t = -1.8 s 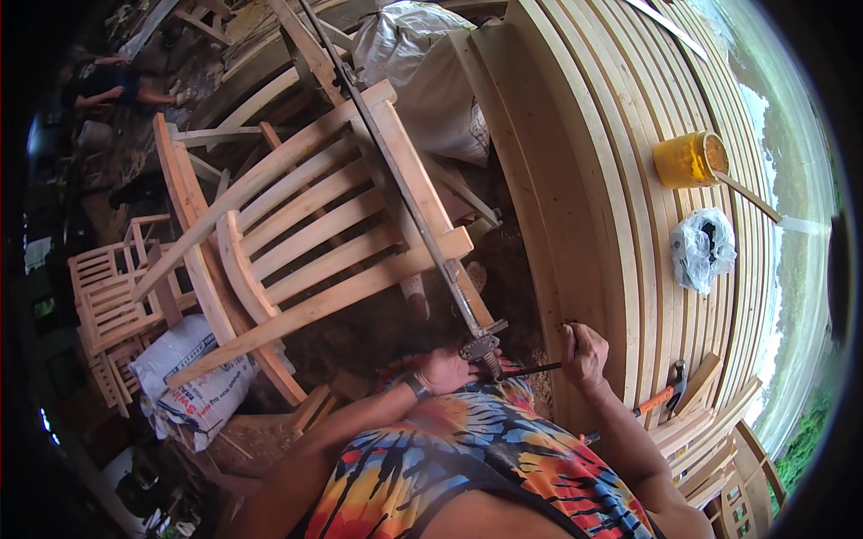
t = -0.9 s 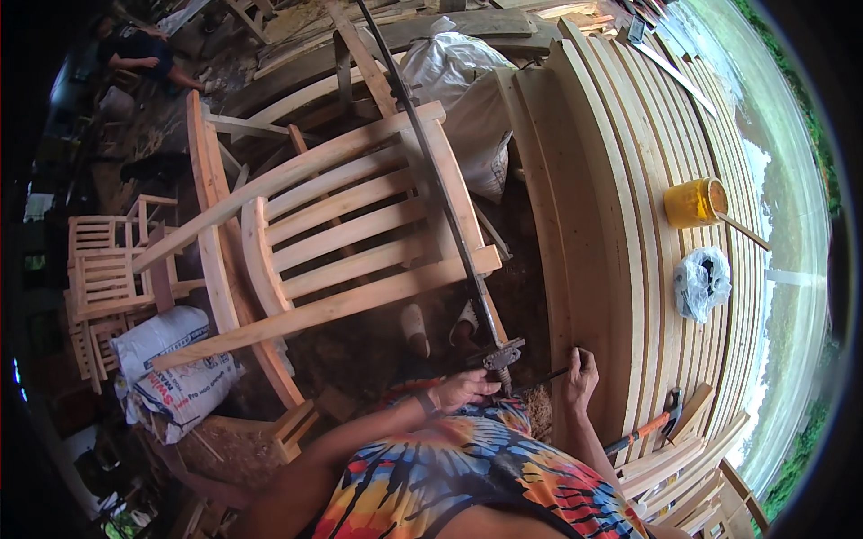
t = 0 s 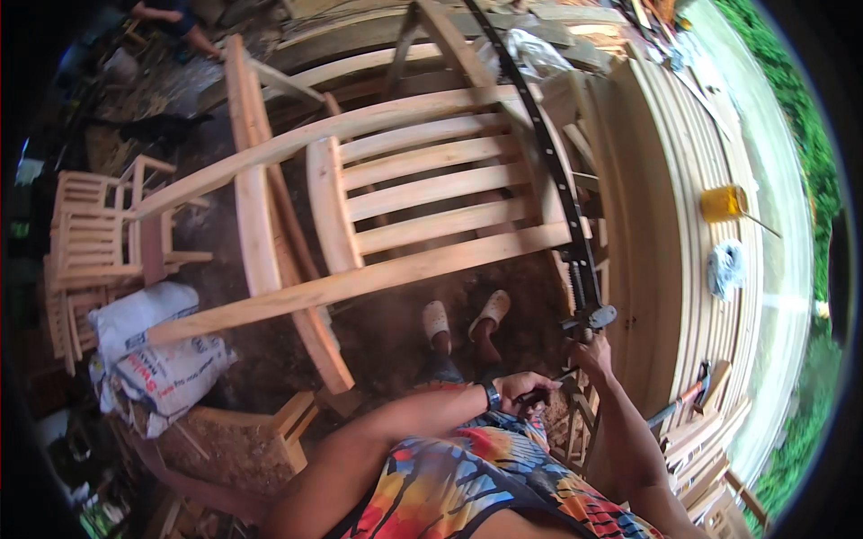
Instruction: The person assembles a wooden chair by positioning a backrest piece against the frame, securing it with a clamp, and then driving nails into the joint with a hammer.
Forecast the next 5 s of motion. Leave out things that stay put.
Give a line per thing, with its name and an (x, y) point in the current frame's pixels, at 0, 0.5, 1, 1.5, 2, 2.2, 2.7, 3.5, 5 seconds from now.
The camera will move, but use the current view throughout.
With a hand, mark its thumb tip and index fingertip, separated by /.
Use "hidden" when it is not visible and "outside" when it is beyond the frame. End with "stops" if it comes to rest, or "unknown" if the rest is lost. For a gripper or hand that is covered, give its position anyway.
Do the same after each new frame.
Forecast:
long metal bar clamp: (556, 175) (560, 186) (555, 177) (557, 177) (549, 194) (537, 196) (541, 174) stops
left hand: (557, 382)/(551, 400) (603, 382)/(599, 393) (637, 363)/(633, 370) (638, 356)/(642, 367) (592, 363)/(599, 398) (585, 358)/(572, 389) (608, 365)/(592, 368) (770, 380)/(800, 350) (394, 225)/(378, 197)
right hand: (570, 341)/(579, 346) (566, 342)/(565, 339) (566, 347)/(562, 349) (568, 355)/(567, 359) (573, 338)/(552, 343) (580, 335)/(567, 335) (618, 354)/(611, 342) (674, 351)/(680, 343) (590, 295)/(602, 273)

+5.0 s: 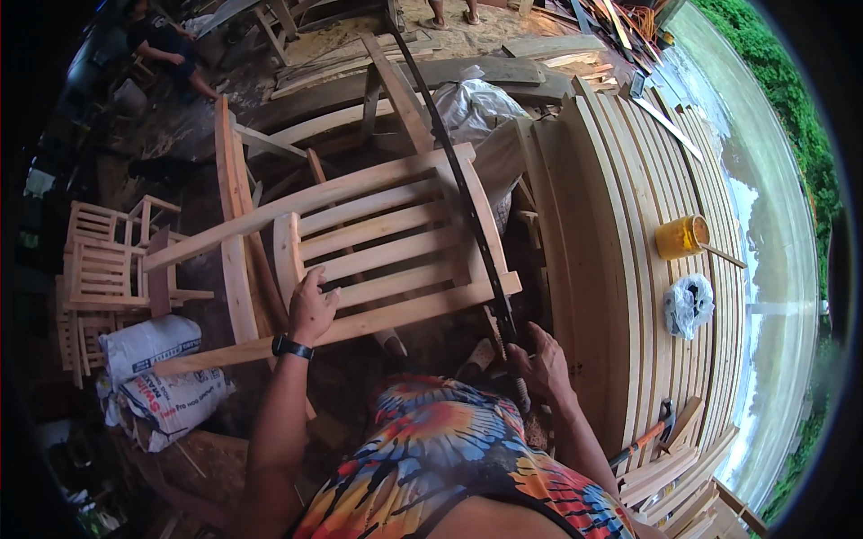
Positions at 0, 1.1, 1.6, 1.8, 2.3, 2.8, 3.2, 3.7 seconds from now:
slatted wooden chair backrest: (361, 251) (349, 252) (348, 260) (336, 262) (340, 270) (343, 262) (311, 254) (265, 208)
long metal bar clamp: (469, 213) (463, 159) (453, 178) (453, 183) (441, 179) (425, 148) (434, 137) (403, 141)
left hand: (339, 291)/(325, 268) (302, 192)/(293, 204) unknown
right hand: (516, 349)/(534, 325) (508, 324)/(519, 333) (498, 323)/(505, 333) (492, 326)/(503, 335) (450, 181)/(469, 179) (415, 155)/(436, 174) (426, 142)/(442, 165) (380, 65)/(397, 87)

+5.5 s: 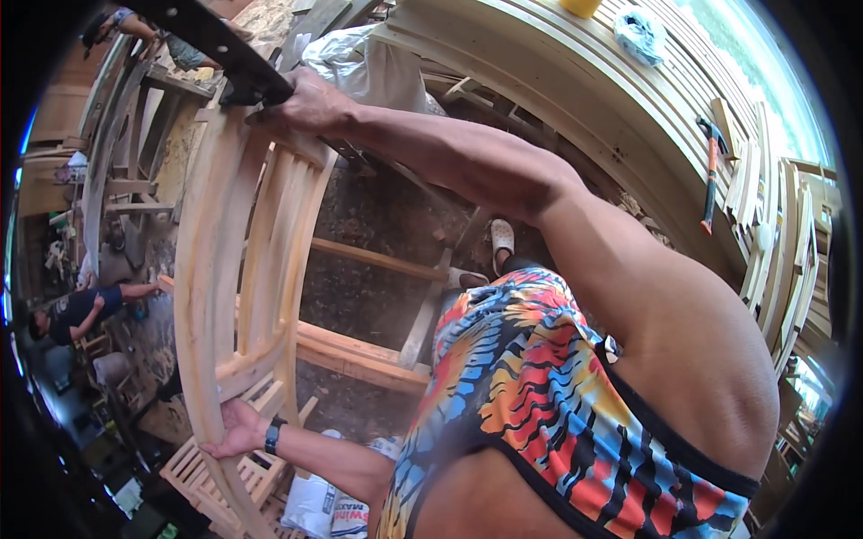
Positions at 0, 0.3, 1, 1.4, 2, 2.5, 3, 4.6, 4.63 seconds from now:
slatted wooden chair backrest: (254, 263) (244, 274) (324, 278) (355, 277) (395, 276) (404, 286) (395, 284) (368, 274) (368, 273)
long metal bar clamp: (263, 81) (263, 82) (520, 70) (569, 139) (595, 199) (589, 232) (574, 222) (529, 195) (529, 197)
left hand: (202, 447)/(191, 414) (213, 451)/(201, 417) (340, 464)/(353, 442) (328, 281)/(332, 290) (398, 265)/(393, 283) (422, 278)/(405, 299) (421, 279)/(409, 298) (402, 273)/(386, 297) (402, 270)/(386, 292)
right hand: (249, 125)/(265, 116) (258, 129)/(270, 120) (399, 137)/(386, 114) (450, 164)/(449, 139) (494, 197)/(492, 183) (508, 217)/(491, 223) (499, 216)/(484, 224) (475, 186)/(460, 192) (473, 184)/(458, 191)

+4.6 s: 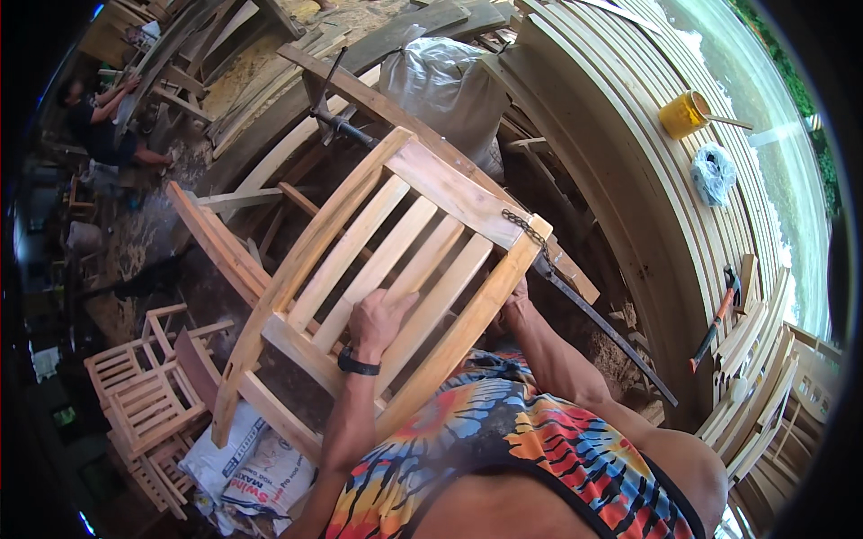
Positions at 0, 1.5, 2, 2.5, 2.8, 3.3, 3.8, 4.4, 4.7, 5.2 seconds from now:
slatted wooden chair backrest: (378, 283) (403, 272) (409, 275) (406, 277) (407, 274) (401, 275) (404, 275) (412, 279) (402, 285) (402, 285)
long metal bar clamp: (553, 280) (536, 296) (540, 300) (539, 297) (556, 299) (544, 294) (558, 294) (472, 121) stops
left hand: (413, 297)/(388, 310) (409, 296)/(398, 294) (417, 302)/(404, 299) (421, 304)/(405, 301) (420, 303)/(397, 292) (422, 299)/(402, 294) (426, 301)/(403, 297) (426, 291)/(410, 272) (494, 258)/(487, 226) (635, 280)/(635, 257)
right hand: (509, 246)/(493, 246) (491, 263)/(475, 262) (499, 272)/(484, 271) (488, 286)/(472, 292) (534, 331)/(529, 322) (577, 349)/(583, 346) (587, 351)/(586, 345) (618, 325)/(628, 313) (702, 267)/(700, 259) (712, 180)/(704, 169)

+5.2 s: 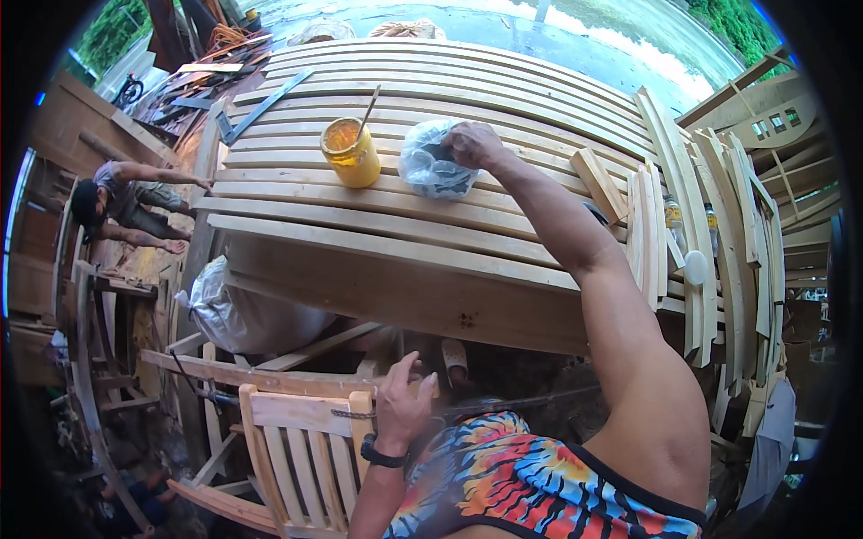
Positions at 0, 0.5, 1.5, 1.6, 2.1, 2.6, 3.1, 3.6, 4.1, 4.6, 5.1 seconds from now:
orange-handled claw hammer: (596, 213) (596, 213) (596, 213) (596, 213) (596, 213) (605, 247) (544, 318) (328, 431) (259, 405) (254, 402) (247, 403)
small nails: hidden hidden (437, 207) (435, 218) (433, 335) (330, 434) (271, 447) (254, 420) (246, 412) (247, 395) (251, 394)
left hand: (428, 375)/(414, 355) (430, 357)/(416, 343) (432, 226)/(431, 217) (400, 223)/(419, 206) (417, 325)/(422, 323) (311, 430)/(314, 426) (260, 443)/(265, 440) (252, 422)/(253, 418) (234, 409)/(234, 405) (246, 396)/(246, 393) (248, 394)/(247, 392)
right hand: (459, 149)/(446, 147) (443, 154)/(445, 152) (463, 159)/(462, 157) (454, 209)/(449, 205) (532, 231)/(535, 206) (595, 237)/(605, 207) (536, 306)/(529, 278) (334, 441)/(340, 422) (291, 427)/(299, 417) (285, 426)/(297, 415) (272, 415)/(281, 400)

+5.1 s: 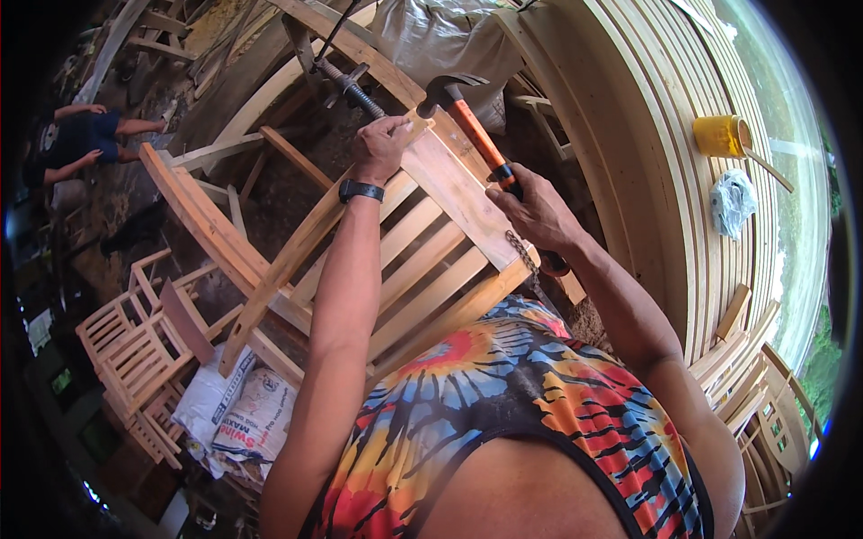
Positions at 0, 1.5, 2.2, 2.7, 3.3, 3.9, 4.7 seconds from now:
orange-handled claw hammer: (485, 151) (458, 140) (455, 139) (450, 134) (450, 138) (459, 141) (473, 186)
small nails: (409, 125) (412, 124) (381, 114) (361, 121) (361, 120) (349, 120) (375, 141)
left hand: (407, 124)/(403, 120) (411, 128)/(409, 125) (383, 120)/(385, 107) (356, 113)/(364, 114) (357, 109)/(360, 114) (340, 108)/(345, 113) (376, 135)/(371, 144)
right hand: (490, 190)/(501, 182) (485, 178)/(500, 177) (479, 176)/(493, 175) (479, 176)/(494, 174) (476, 176)/(491, 175) (482, 174)/(497, 174) (489, 217)/(504, 217)

